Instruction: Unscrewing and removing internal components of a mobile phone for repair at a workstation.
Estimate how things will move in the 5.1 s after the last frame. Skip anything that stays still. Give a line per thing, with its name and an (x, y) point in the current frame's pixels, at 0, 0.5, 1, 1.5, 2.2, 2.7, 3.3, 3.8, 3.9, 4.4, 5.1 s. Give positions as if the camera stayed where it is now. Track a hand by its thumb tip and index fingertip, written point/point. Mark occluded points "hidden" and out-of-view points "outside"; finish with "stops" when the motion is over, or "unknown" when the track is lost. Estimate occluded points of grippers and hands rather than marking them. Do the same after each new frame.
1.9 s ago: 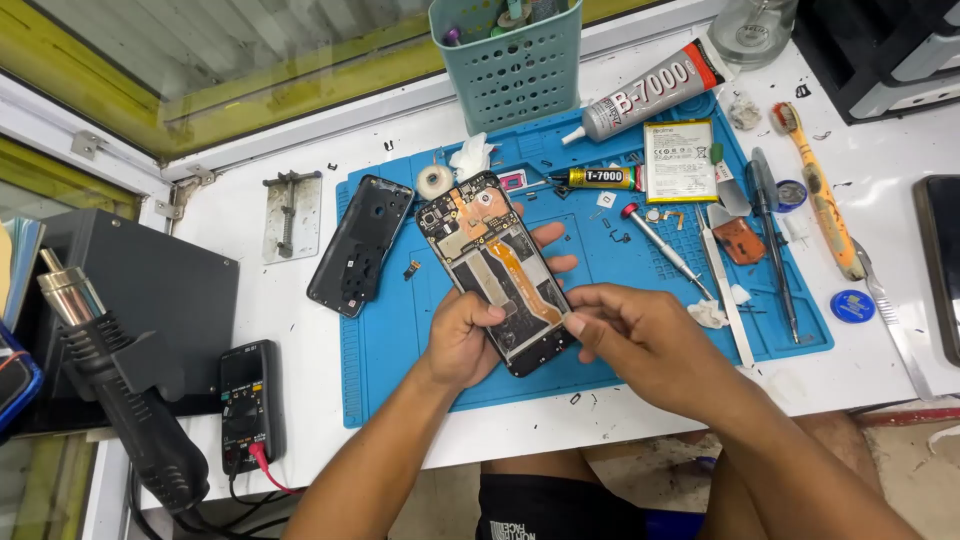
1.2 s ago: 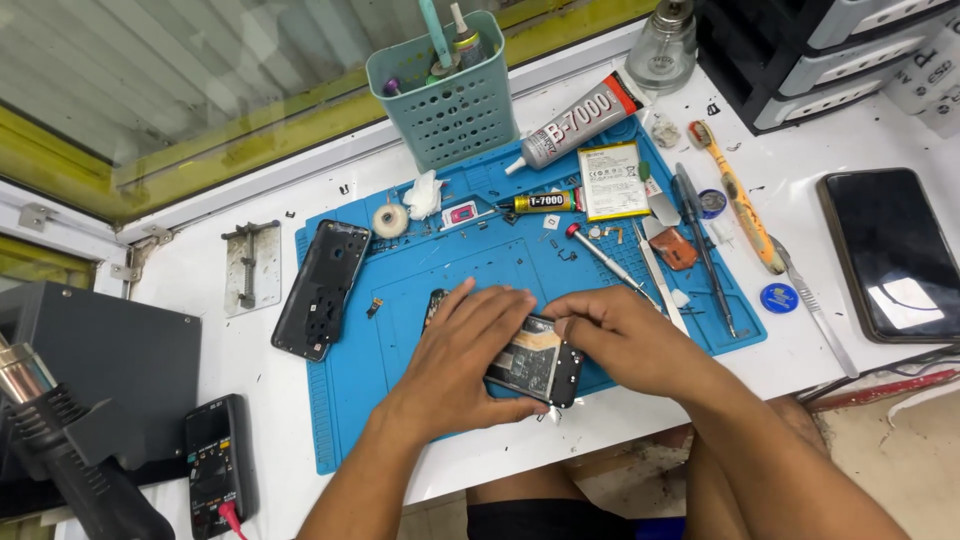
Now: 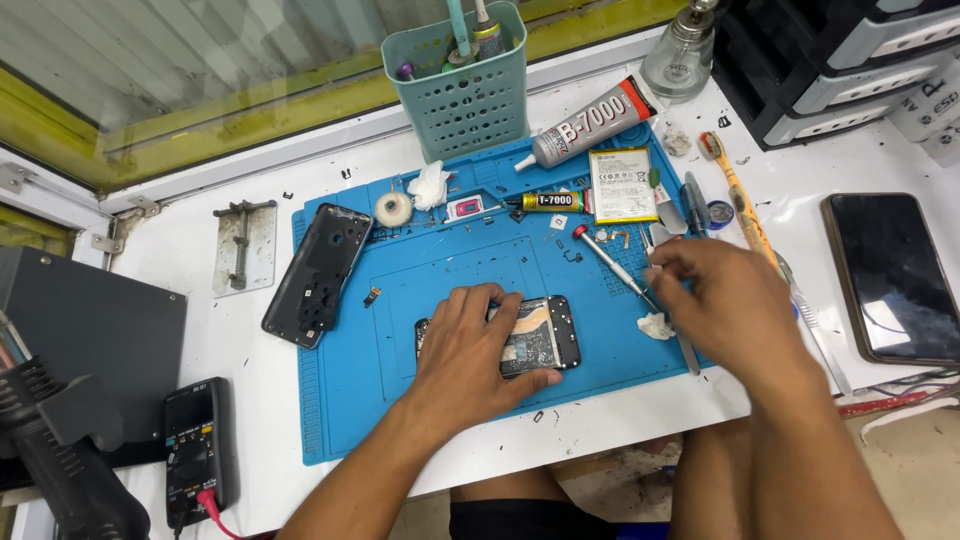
red-capped precision screwdriver: (615, 267) (609, 244) (623, 255) (599, 270) (590, 283) (581, 288) (573, 288) (564, 291) (564, 291) (557, 298) (580, 288)
left hand: (560, 378)/(520, 296) (552, 380)/(518, 305) (560, 381)/(522, 295) (556, 372)/(524, 300) (555, 377)/(523, 301) (555, 381)/(537, 311) (577, 374)/(565, 315) (580, 369)/(556, 315) (579, 368)/(556, 316) (582, 365)/(558, 313) (574, 374)/(550, 304)
right hand: (657, 276)/(655, 265) (617, 254)/(623, 251) (596, 278)/(666, 182) (580, 296)/(603, 219) (574, 307)/(587, 247) (560, 300)/(564, 253) (559, 298)/(566, 250) (552, 298)/(546, 260) (554, 297)/(542, 262) (558, 305)/(539, 274) (569, 298)/(570, 251)

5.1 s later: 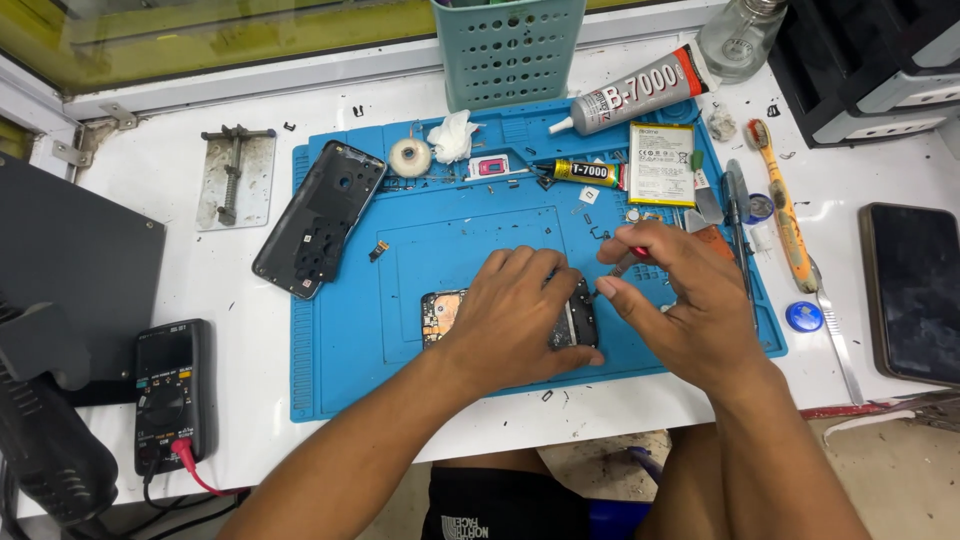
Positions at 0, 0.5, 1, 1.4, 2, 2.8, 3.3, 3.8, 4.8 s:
left hand: (591, 358)/(574, 282) (590, 359)/(574, 282) (597, 353)/(574, 279) (592, 332)/(580, 292) (591, 329)/(580, 297) (576, 322)/(580, 302) stops
right hand: (604, 278)/(617, 228) (615, 279)/(617, 235) (618, 278)/(622, 230) (620, 276)/(627, 228) (616, 278)/(625, 228) (613, 276)/(626, 219) (612, 278)/(626, 221) (605, 280)/(628, 216) (621, 275)/(640, 212)

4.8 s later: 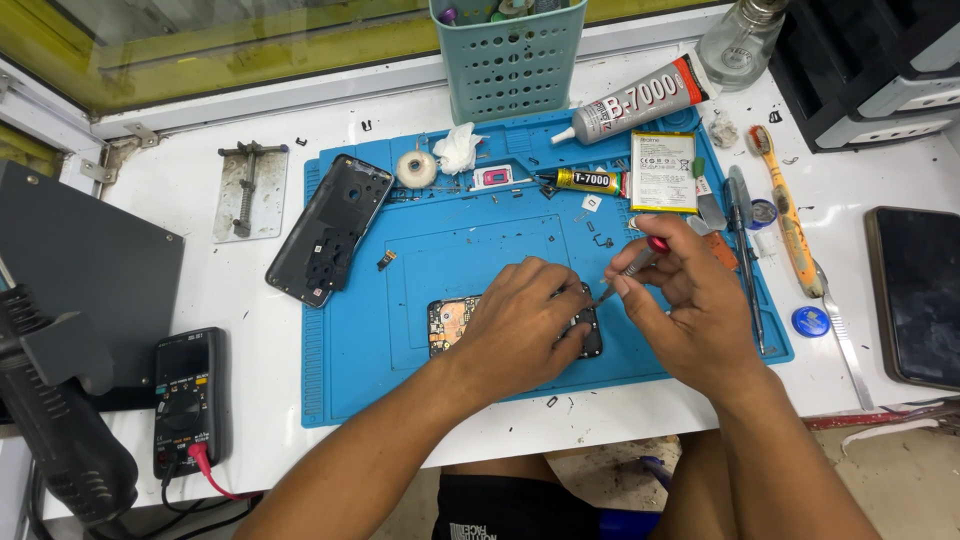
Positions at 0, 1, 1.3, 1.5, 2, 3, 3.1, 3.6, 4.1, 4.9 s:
red-capped precision screwdriver: (631, 270) (633, 280) (630, 281) (629, 280) (613, 289) (623, 280) (623, 281) (609, 283) (620, 283) (623, 285)
left hand: (582, 328)/(580, 308) (568, 302)/(565, 301) (545, 280)/(550, 279) (524, 261)/(534, 258) (468, 232)/(480, 231) (481, 240)/(503, 232) (520, 260)/(536, 255) (579, 322)/(576, 317) (580, 326)/(578, 312) (582, 332)/(578, 320)
right hand: (624, 282)/(640, 220) (628, 296)/(641, 227) (624, 296)/(636, 227) (624, 294)/(636, 227) (599, 301)/(604, 249) (605, 298)/(607, 248) (608, 299)/(609, 247) (601, 302)/(591, 254) (613, 300)/(607, 248) (606, 302)/(613, 250)

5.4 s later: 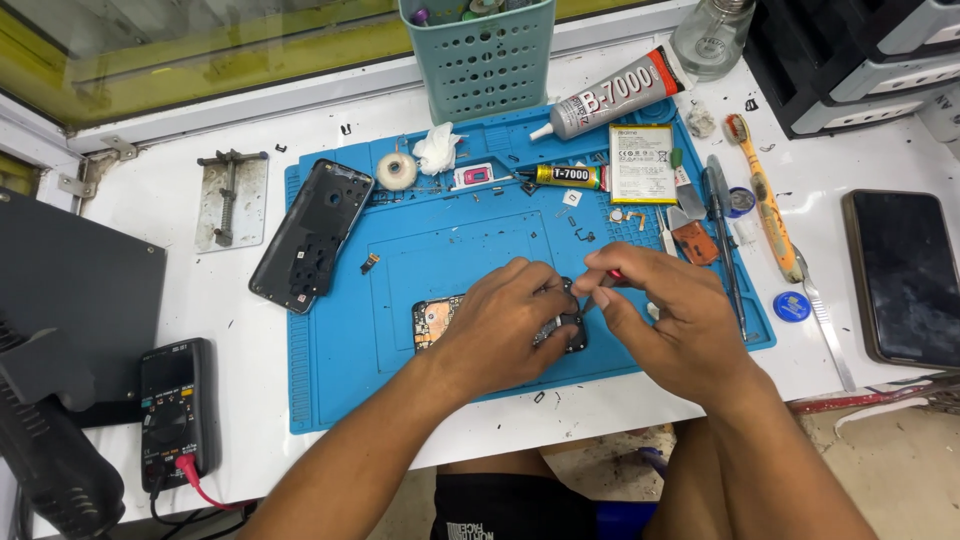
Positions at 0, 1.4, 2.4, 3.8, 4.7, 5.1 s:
opened phone with exposed circuitry: (499, 321) (514, 320) (515, 313) stops
red-capped precision screwdriver: (598, 291) (620, 275) (622, 268) (622, 280) (621, 297) (635, 307)
left hand: (566, 330)/(566, 314) (583, 352)/(569, 277) (595, 342)/(588, 307) (571, 310)/(571, 310) (439, 228)/(442, 224) (448, 231)/(456, 225)
right hand: (595, 291)/(585, 256) (612, 268)/(615, 230) (610, 287)/(617, 226) (607, 300)/(610, 237) (608, 319)/(618, 273) (628, 309)/(629, 293)

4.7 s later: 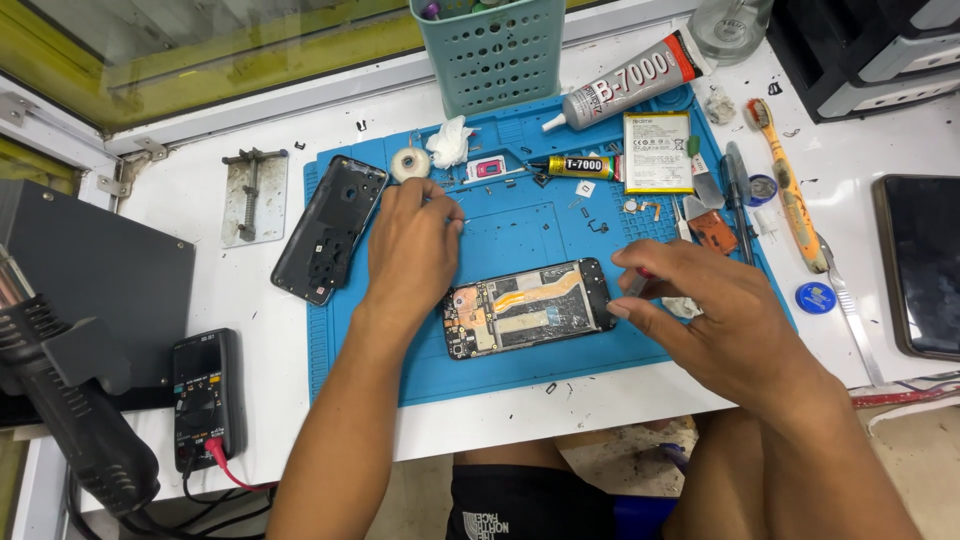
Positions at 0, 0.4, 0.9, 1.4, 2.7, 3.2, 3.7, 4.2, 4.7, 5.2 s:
red-capped precision screwdriver: (631, 288) (645, 298) (637, 284) (606, 298) (633, 297) (638, 296) (638, 287) (634, 285) (634, 284) (647, 279)
left hand: (453, 222)/(455, 218) (461, 225)/(469, 219) (498, 230)/(504, 215) (593, 342)/(600, 293) (592, 329)/(604, 317) (602, 334)/(596, 286) (592, 309)/(595, 302) (592, 319)/(599, 313) (599, 326)/(602, 315) (597, 329)/(607, 317)
right hand: (619, 311)/(628, 265) (638, 300)/(639, 284) (612, 311)/(626, 262) (594, 330)/(585, 285) (622, 311)/(622, 284) (637, 313)/(626, 274) (625, 312)/(624, 261) (622, 307)/(620, 254) (626, 313)/(618, 247) (635, 303)/(639, 240)

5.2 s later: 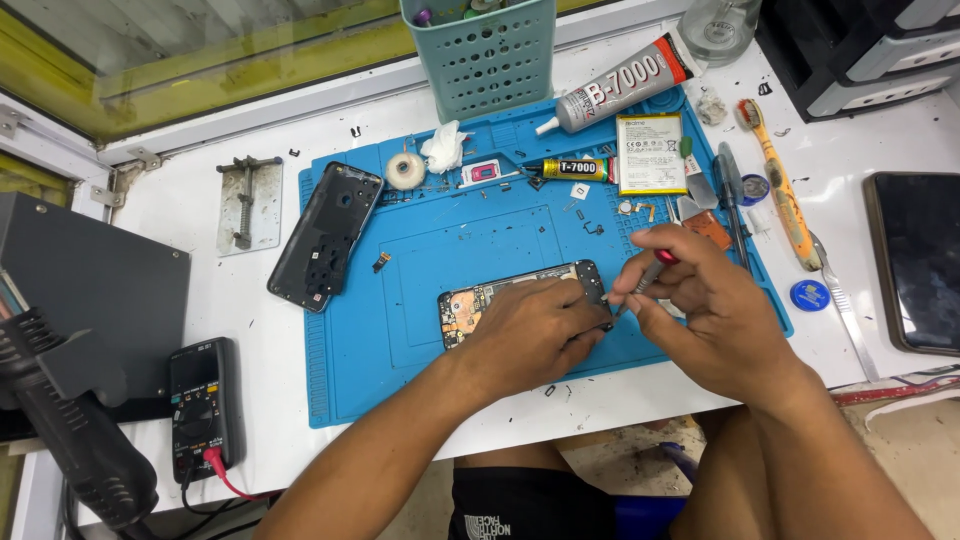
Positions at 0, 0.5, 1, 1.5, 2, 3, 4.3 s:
red-capped precision screwdriver: (643, 280) (641, 278) (632, 281) (623, 290) (616, 303) (621, 292) (625, 291)
left hand: (595, 331)/(605, 319) (577, 311)/(575, 315) (523, 254)/(521, 251) (455, 223)/(465, 222) (464, 233)/(467, 230) (581, 330)/(596, 308) (585, 336)/(597, 319)
right hand: (632, 304)/(634, 241) (628, 303)/(630, 237) (620, 307)/(618, 243) (599, 317)/(612, 263) (609, 317)/(599, 286) (620, 307)/(607, 262) (621, 306)/(610, 261)

